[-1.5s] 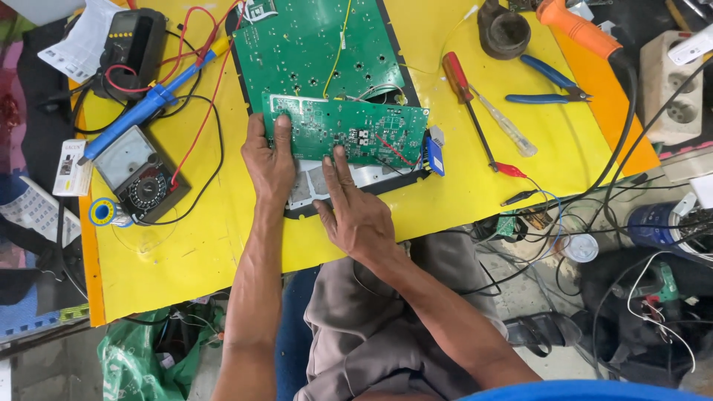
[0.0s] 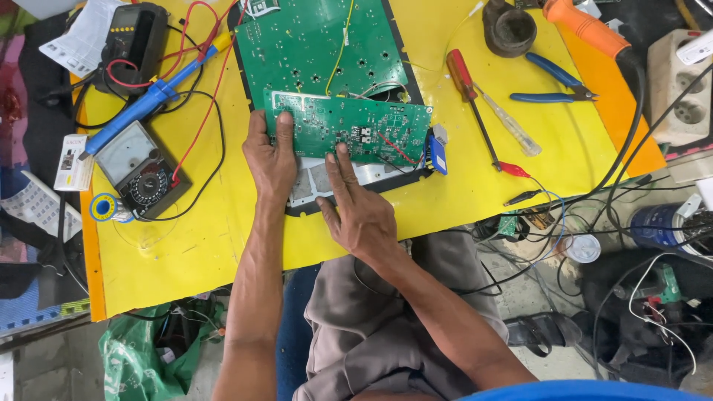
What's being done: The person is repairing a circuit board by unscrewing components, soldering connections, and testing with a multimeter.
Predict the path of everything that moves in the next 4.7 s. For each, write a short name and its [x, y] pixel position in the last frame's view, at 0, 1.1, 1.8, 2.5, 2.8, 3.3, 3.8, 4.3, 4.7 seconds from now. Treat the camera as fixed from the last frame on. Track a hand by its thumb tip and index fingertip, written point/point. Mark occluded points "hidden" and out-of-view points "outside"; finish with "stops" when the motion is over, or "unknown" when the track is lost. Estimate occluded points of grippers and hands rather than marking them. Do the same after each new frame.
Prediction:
orange soldering iron: [576, 21] [576, 21] [581, 14] [565, 110] [560, 141] [498, 175] [471, 171] [450, 174] [449, 174]
left hand: [281, 116]/[284, 124] [283, 117]/[278, 119] [303, 129]/[252, 109] [405, 162]/[399, 163] [413, 164]/[407, 160] [405, 158]/[402, 158] [386, 154]/[383, 157] stops
right hand: [322, 198]/[326, 158] [323, 202]/[324, 175] [638, 16]/[620, 6] [597, 158]/[605, 138] [602, 167]/[599, 155] [510, 171]/[529, 180] [470, 173]/[480, 159] [445, 174]/[450, 163] [442, 174]/[449, 160]

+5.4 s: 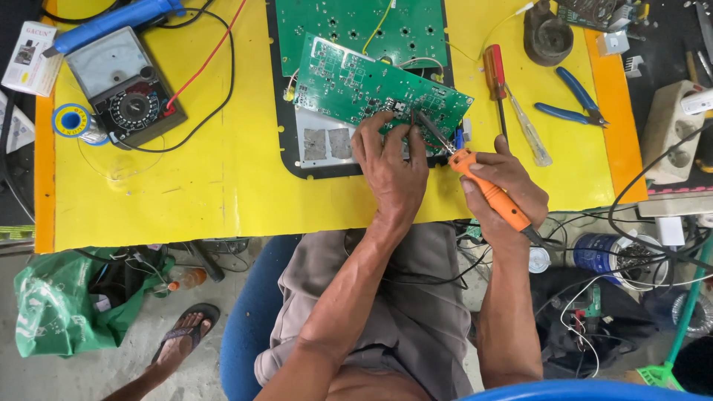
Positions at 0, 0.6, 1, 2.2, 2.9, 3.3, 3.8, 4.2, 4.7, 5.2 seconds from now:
orange soldering iron: [478, 177] [467, 184] [489, 190] [474, 183] [476, 180] [483, 176] [483, 177] [482, 178] [510, 182] [506, 185]
left hand: [413, 131]/[411, 133] [407, 130]/[408, 131] [406, 139]/[409, 143] stops
right hand: [465, 178]/[475, 165] [453, 189]/[457, 179] [482, 185]/[490, 175] [466, 185]/[475, 171] [468, 180]/[478, 170] [480, 174]/[482, 164] [479, 176]/[484, 165] [476, 178]/[480, 167] [512, 183]/[513, 171] [504, 187]/[507, 177]

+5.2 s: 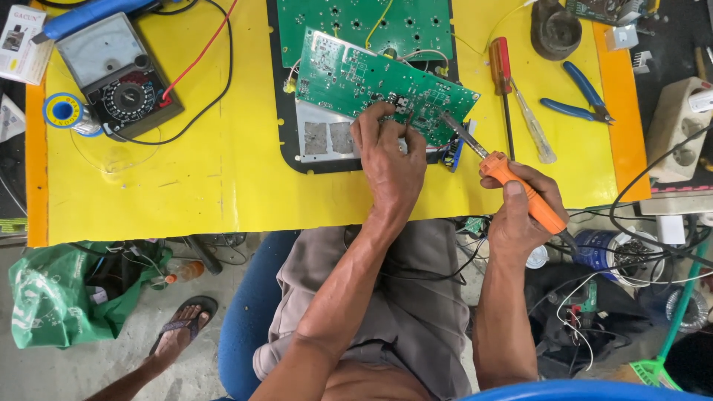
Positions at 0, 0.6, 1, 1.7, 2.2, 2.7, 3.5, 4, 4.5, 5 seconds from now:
orange soldering iron: [511, 182] [494, 179] [489, 177] [482, 180] [484, 182] [485, 181] [496, 185] [490, 186] [485, 184] [482, 182]
left hand: [408, 137]/[410, 142] [407, 133]/[409, 130] [407, 131]/[407, 129] [406, 131]/[407, 129] [408, 131]/[408, 133] [408, 135]/[406, 138] [405, 131]/[405, 130] stops
right hand: [509, 184]/[513, 173] [490, 180]/[494, 169] [484, 177]/[489, 167] [473, 180]/[480, 168] [477, 183]/[484, 172] [479, 182]/[486, 171] [495, 189]/[501, 177] [486, 188]/[492, 178] [481, 187]/[487, 174] [479, 184]/[485, 173]

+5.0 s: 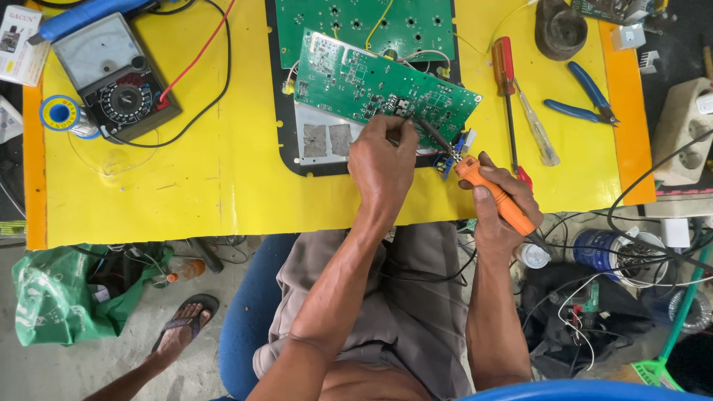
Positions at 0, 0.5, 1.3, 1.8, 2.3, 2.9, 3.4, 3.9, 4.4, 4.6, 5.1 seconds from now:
orange soldering iron: [483, 184] [482, 183] [520, 191] [672, 93] [652, 45] stops
small blue module with wires: [451, 157] [451, 157] [451, 157] [451, 157] [451, 157] [465, 161] [426, 193] [422, 197] stops
left hand: [403, 128]/[404, 127] [403, 128]/[406, 126] [404, 129]/[407, 128] [411, 127]/[408, 128] [413, 124]/[410, 127] [408, 129]/[410, 128] [395, 171]/[394, 161] [409, 264]/[410, 252] [396, 186]/[396, 179] [407, 141]/[399, 145] [408, 140]/[404, 139]
right hand: [480, 185]/[486, 174] [475, 184]/[484, 172] [520, 193]/[525, 181] [677, 88]/[680, 75] [595, 63]/[597, 58] [441, 178]/[479, 123] [440, 211]/[441, 202] [446, 240]/[435, 239] [492, 190]/[493, 181] [472, 152]/[474, 142] [486, 134]/[485, 129]

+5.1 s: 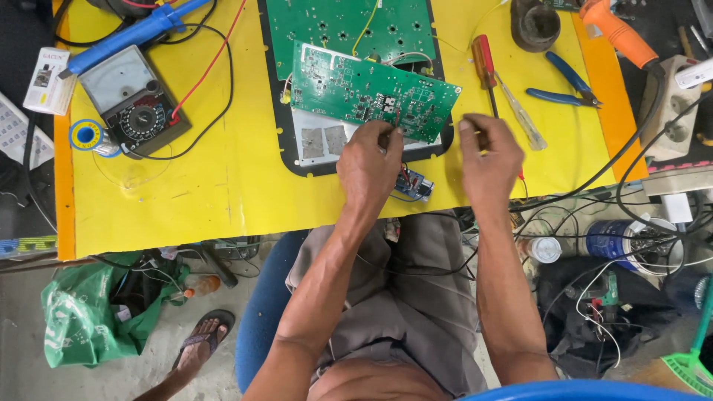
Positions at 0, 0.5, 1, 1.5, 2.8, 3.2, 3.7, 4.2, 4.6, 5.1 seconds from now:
orange soldering iron: [610, 27] [612, 28] [486, 178] [462, 173] [470, 167] [469, 167] [579, 131] [622, 42] [611, 33] [611, 33]
left hand: [397, 133]/[393, 133] [394, 128]/[390, 118] [399, 123]/[395, 121] [397, 122]/[395, 119] [396, 122]/[396, 121] [395, 122]/[396, 121] [399, 126]/[394, 116] [400, 123]/[396, 117] [400, 122]/[396, 119] [400, 124]/[398, 123]
right hand: [468, 121]/[468, 117] [624, 33]/[610, 26] [481, 178]/[490, 167] [458, 172]/[463, 162] [467, 166]/[471, 155] [468, 168]/[472, 157] [582, 130]/[586, 119] [627, 35]/[627, 33] [571, 79]/[590, 62] [492, 166]/[504, 154]

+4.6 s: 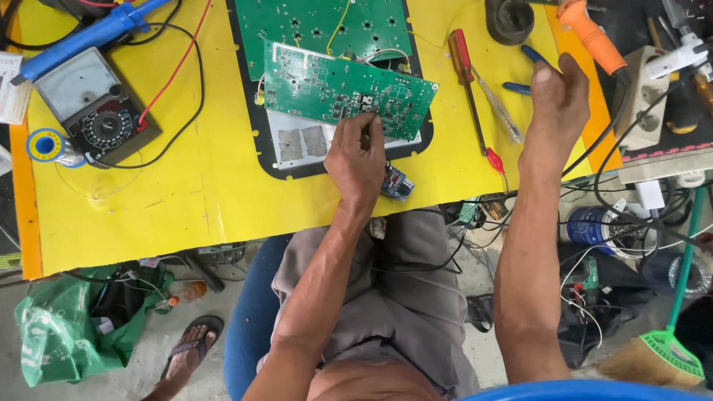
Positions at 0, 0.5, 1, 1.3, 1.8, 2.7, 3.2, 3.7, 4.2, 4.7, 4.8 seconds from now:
small blue module with wires: [397, 184] [397, 184] [397, 184] [397, 184] [397, 184] [387, 179] [404, 162] stops
black analog multimeter: [96, 108] [96, 108] [96, 108] [76, 98] [97, 98] [107, 94] [119, 120] [68, 82] [94, 53] [136, 87] [139, 92]
red and black test leads: [187, 56] [187, 56] [187, 56] [187, 56] [187, 56] [187, 56] [187, 56] [221, 197] [247, 181] [300, 266] [307, 244]
left hand: [377, 122]/[373, 118] [377, 123]/[375, 123] [169, 98]/[132, 94] [163, 81]/[100, 83] outside [153, 86]/[57, 59] [195, 131]/[61, 117] [63, 146]/outside [120, 67]/[41, 19] [170, 92]/[110, 63] [177, 96]/[120, 67]
right hand: [544, 74]/[562, 57] [470, 163]/[482, 151] [457, 219]/[459, 208] [450, 215]/[455, 206] [429, 216]/[429, 211] [398, 200]/[414, 175] [321, 208]/[333, 160] [207, 202]/[192, 177] [276, 204]/[259, 189] [344, 320]/[342, 307] [363, 315]/[364, 304]

